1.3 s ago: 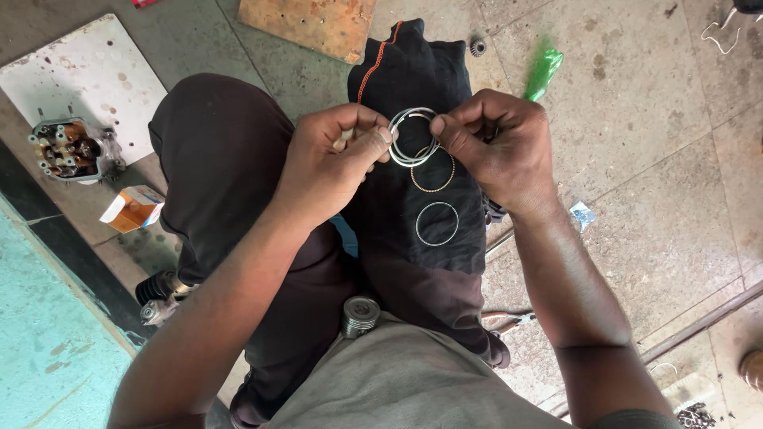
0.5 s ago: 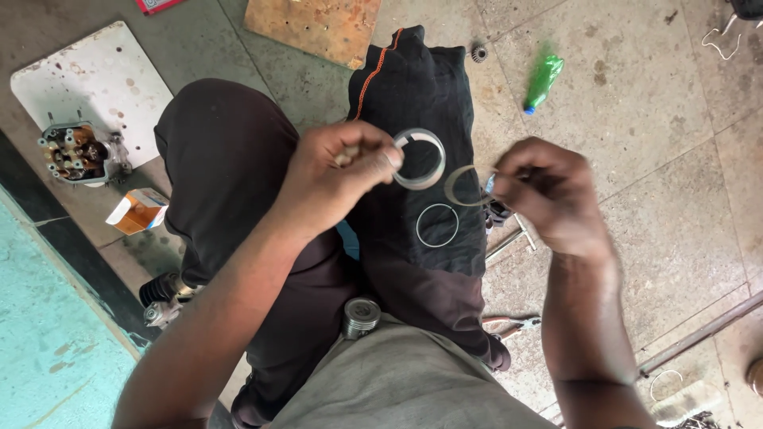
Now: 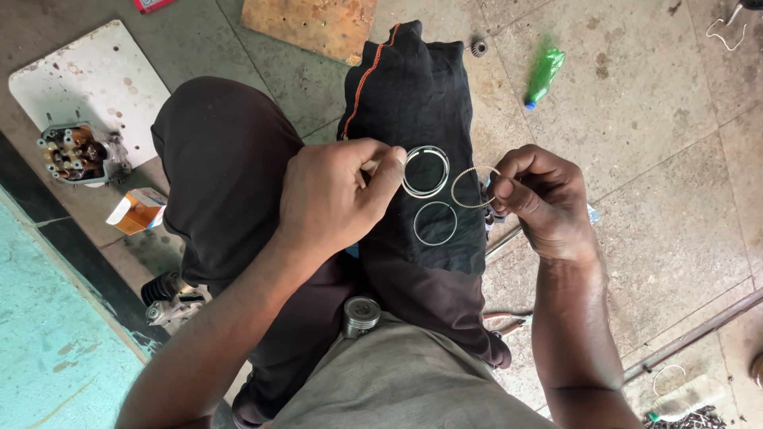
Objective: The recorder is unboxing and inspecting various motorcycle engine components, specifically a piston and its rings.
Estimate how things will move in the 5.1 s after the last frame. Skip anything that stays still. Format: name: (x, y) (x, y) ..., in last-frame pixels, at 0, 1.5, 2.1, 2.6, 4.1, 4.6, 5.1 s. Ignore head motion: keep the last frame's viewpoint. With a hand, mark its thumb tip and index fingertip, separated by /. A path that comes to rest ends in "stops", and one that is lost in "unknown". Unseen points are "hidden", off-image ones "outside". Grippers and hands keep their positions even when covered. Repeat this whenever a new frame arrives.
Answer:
silver aluminium piston: (360, 316) (358, 316) (345, 290) (382, 271) hidden hidden (541, 301)
bronze corrugated expander ring: (476, 187) (472, 179) (467, 181) hidden hidden hidden (528, 189)
left hand: (403, 154)/(388, 168) (332, 339)/(377, 299) (363, 323)/(366, 241) (409, 305)/(408, 195) unknown
right hand: (500, 185)/(502, 183) (502, 177)/(501, 183) (503, 188)/(512, 175) (457, 232)/(406, 210) (545, 287)/(498, 242) (550, 296)/(538, 248) (507, 332)/(515, 220)

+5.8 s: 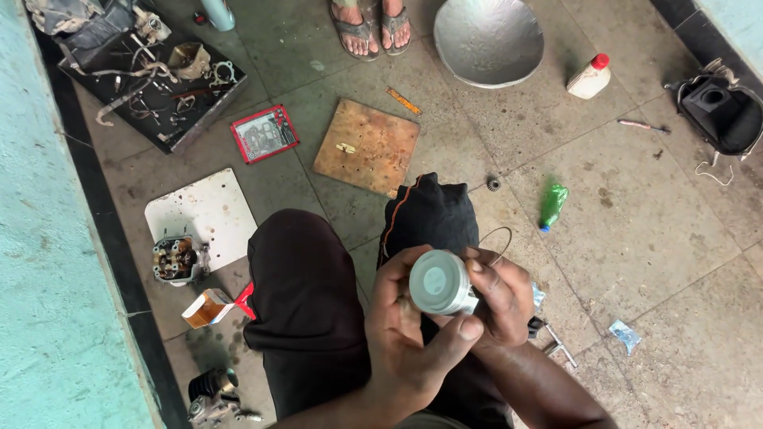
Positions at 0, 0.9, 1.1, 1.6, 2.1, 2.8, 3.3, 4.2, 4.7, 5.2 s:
silver aluminium piston: (441, 284) (392, 259) (405, 283) (417, 296) (401, 273) (421, 286) (424, 281) (356, 262) (350, 260) (401, 333)
bronze corrugated expander ring: (494, 247) (461, 272) (459, 266) (456, 262) (460, 240) (421, 224) (420, 228) (415, 259) (408, 266) (420, 276)
left hand: (472, 333)/(426, 252) (408, 294)/(380, 233) (413, 312)/(384, 242) (421, 317)/(404, 256) (363, 289)/(398, 247) (376, 264)/(431, 258) (416, 335)/(389, 238) (376, 301)/(360, 234) (351, 292)/(355, 231) (395, 354)/(399, 297)
right hand: (425, 286)/(476, 261) (485, 265)/(496, 245) (478, 273)/(481, 261) (480, 271)/(480, 267) (467, 288)/(468, 251) (409, 328)/(420, 254) (417, 332)/(427, 248) (443, 270)/(439, 258) (435, 270)/(450, 245) (434, 280)/(436, 270)

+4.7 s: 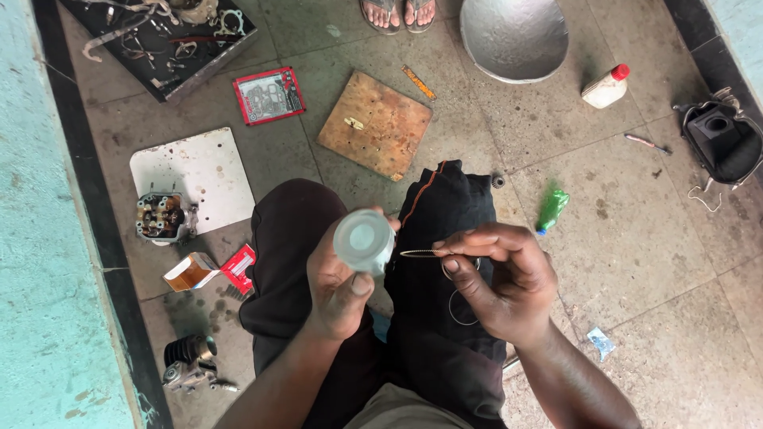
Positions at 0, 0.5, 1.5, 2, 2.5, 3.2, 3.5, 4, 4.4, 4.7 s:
silver aluminium piston: (364, 241) (414, 323) (423, 355) (432, 365) (433, 360) (432, 364) (432, 365) (431, 364) (429, 367) (365, 314)
bronze corrugated expander ring: (424, 254) (440, 266) (446, 292) (445, 293) (445, 290) (443, 294) (443, 295) (443, 294) (446, 292) (449, 291)
left hand: (364, 276)/(369, 210) (405, 345)/(414, 286) (398, 393)/(425, 313) (407, 401)/(434, 327) (411, 396)/(435, 325) (409, 402)/(434, 333) (408, 401)/(433, 333) (408, 401)/(433, 334) (404, 405)/(432, 327) (367, 360)/(382, 271)
right hand: (452, 261)/(474, 237) (453, 272)/(460, 263) (470, 299)/(478, 285) (476, 309)/(483, 293) (470, 308)/(478, 291) (468, 308)/(478, 296) (470, 306)/(478, 295) (469, 306)/(477, 295) (471, 305)/(480, 292) (476, 296)/(483, 286)

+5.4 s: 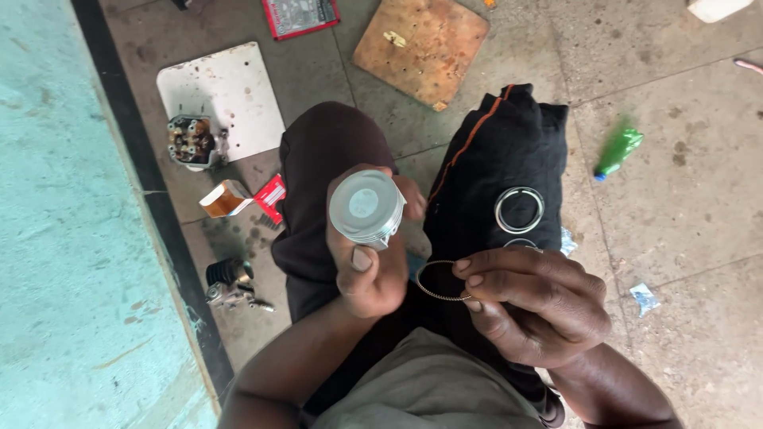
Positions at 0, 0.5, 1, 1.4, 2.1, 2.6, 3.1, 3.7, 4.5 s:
silver aluminium piston: (367, 209) (388, 202) (398, 265) (405, 253) stops
bronze corrugated expander ring: (447, 280) (463, 269) (479, 264) stops
left hand: (360, 252)/(375, 168) (335, 201)/(400, 163) (460, 302)/(447, 254) (473, 292)/(465, 269) (470, 292)/(463, 269) (470, 294)/(462, 270) (468, 292)/(463, 269) (467, 288)/(461, 267) (466, 283)/(458, 262)
right hand: (473, 286)/(481, 275) (492, 279)/(502, 268) (506, 278)/(516, 265) (503, 281)/(516, 269) (499, 283)/(514, 272) (497, 285)/(513, 271) (498, 284)/(513, 270) (501, 282)/(514, 269) (502, 281)/(520, 266)

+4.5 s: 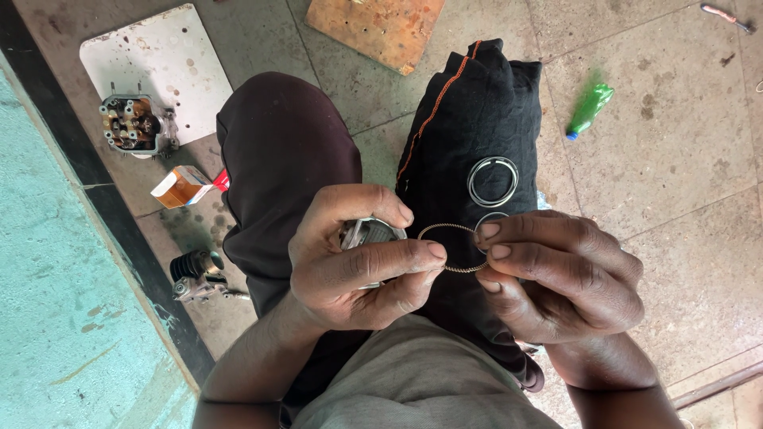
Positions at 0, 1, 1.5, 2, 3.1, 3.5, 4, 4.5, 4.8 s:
silver aluminium piston: (372, 238) (372, 239) (387, 251) (359, 235) (375, 239) stops
bronze corrugated expander ring: (452, 248) (452, 249) (463, 302) (446, 274) (452, 254) stops
left hand: (443, 271)/(434, 249) (442, 264)/(432, 246) (433, 287)/(435, 265) (405, 271)/(409, 232) (459, 293)/(445, 263) (459, 300)/(447, 267) stops
right hand: (482, 266)/(500, 248) (500, 280)/(503, 250) (454, 304)/(446, 283) (467, 266)/(476, 255) (472, 264)/(489, 249) (467, 265)/(486, 252) stops

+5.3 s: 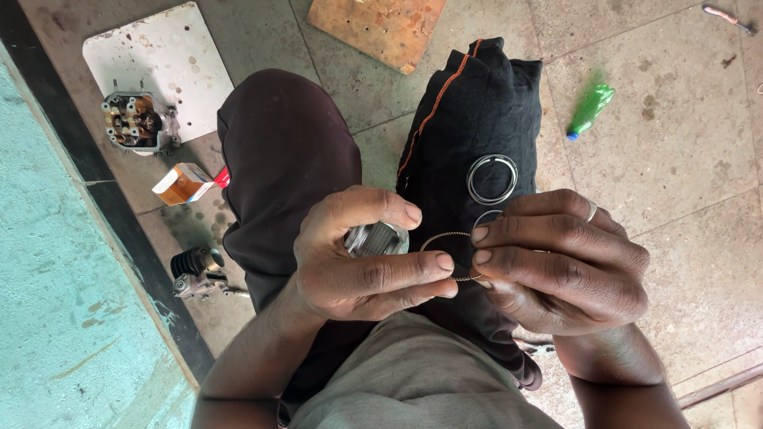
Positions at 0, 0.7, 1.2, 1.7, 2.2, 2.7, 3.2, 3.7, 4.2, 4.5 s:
silver aluminium piston: (377, 240) (378, 237) (371, 185) (386, 162) (424, 186) (436, 200) (446, 204) (443, 189) (445, 194) (449, 198)
bronze corrugated expander ring: (452, 256) (452, 254) (453, 180) (457, 164) (487, 148) (448, 197) (478, 160) (466, 186) (466, 182) (467, 193)
left hand: (457, 302)/(445, 268) (458, 302)/(446, 263) (332, 152)/(374, 149) (341, 172)/(393, 131) (417, 222)/(404, 154) (434, 240)/(406, 145) (440, 237)/(419, 144) (439, 217)/(419, 173) (447, 238)/(412, 183) (456, 239)/(415, 182)
right hand: (470, 261)/(487, 252) (468, 261)/(487, 250) (475, 188)/(486, 177) (477, 172)/(486, 166) (510, 169)/(525, 162) (465, 225)/(471, 201) (495, 213)/(502, 197) (458, 237)/(474, 220) (461, 232)/(475, 215) (469, 239)/(480, 218)

